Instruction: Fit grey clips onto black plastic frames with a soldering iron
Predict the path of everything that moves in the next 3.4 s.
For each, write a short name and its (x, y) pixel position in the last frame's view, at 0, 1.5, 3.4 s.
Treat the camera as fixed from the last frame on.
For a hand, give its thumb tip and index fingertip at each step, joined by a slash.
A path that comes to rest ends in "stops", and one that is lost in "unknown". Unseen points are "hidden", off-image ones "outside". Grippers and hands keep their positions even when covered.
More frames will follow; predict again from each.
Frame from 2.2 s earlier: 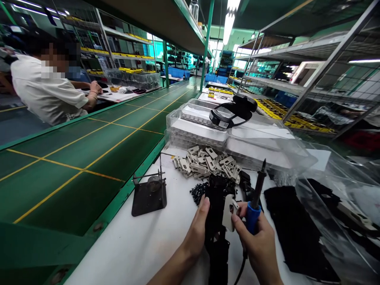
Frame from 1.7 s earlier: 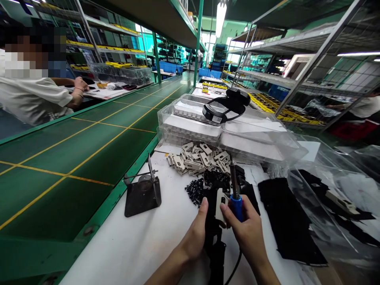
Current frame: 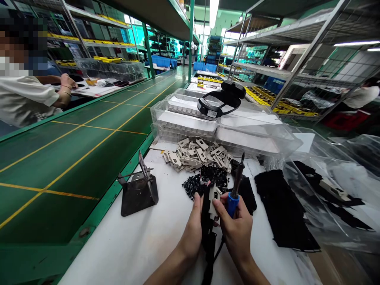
blue-handled soldering iron: (235, 196) (238, 197) (272, 233)
black plastic frame: (208, 226) (205, 222) (195, 248)
right hand: (217, 199)/(222, 200) (213, 208)/(231, 216) (272, 231)/(277, 232)

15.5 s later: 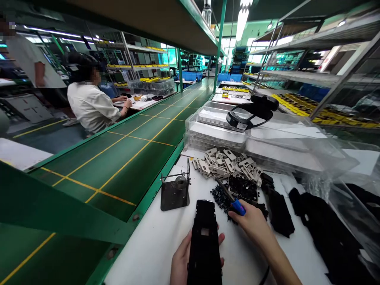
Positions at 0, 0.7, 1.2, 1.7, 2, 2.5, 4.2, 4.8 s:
blue-handled soldering iron: (233, 203) (272, 198) (287, 201) (254, 212) (248, 218) (247, 216) (318, 282) (289, 249)
black plastic frame: (205, 244) (229, 216) (222, 241) (231, 260) (231, 260) (231, 260) outside (253, 267)
left hand: (193, 230)/(209, 224) (230, 196)/(235, 194) (220, 213)/(221, 209) (225, 236)/(222, 229) (233, 220)/(232, 223) (237, 213)/(233, 215) (234, 272)/(234, 257) (255, 257)/(251, 220)
right hand: (233, 212)/(233, 212) (258, 200)/(253, 202) (267, 203)/(262, 204) (236, 218)/(228, 217) (234, 218)/(227, 215) (239, 218)/(237, 220) (283, 272)/(278, 280) (267, 245)/(265, 249)

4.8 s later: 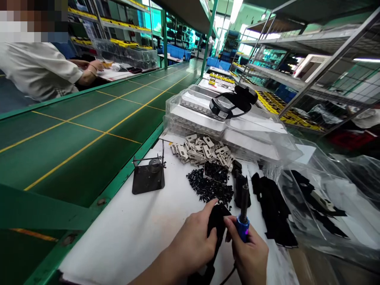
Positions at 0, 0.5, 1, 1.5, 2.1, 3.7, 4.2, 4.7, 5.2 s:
blue-handled soldering iron: (243, 220) (256, 227) (260, 233) (263, 245) (274, 256) (244, 212) (238, 208) (232, 203) (245, 217)
black plastic frame: (214, 237) (223, 225) (229, 226) (231, 230) (232, 234) (218, 229) (213, 232) (208, 235) (177, 247)
left hand: (216, 229)/(218, 200) (224, 224)/(222, 228) (224, 223)/(223, 231) (226, 227)/(225, 237) (227, 233)/(227, 243) (222, 218)/(221, 227) unknown
right hand: (227, 219)/(226, 222) (232, 220)/(232, 222) (235, 223)/(234, 225) (238, 227)/(236, 229) (239, 234)/(237, 234) (225, 218)/(230, 218) unknown

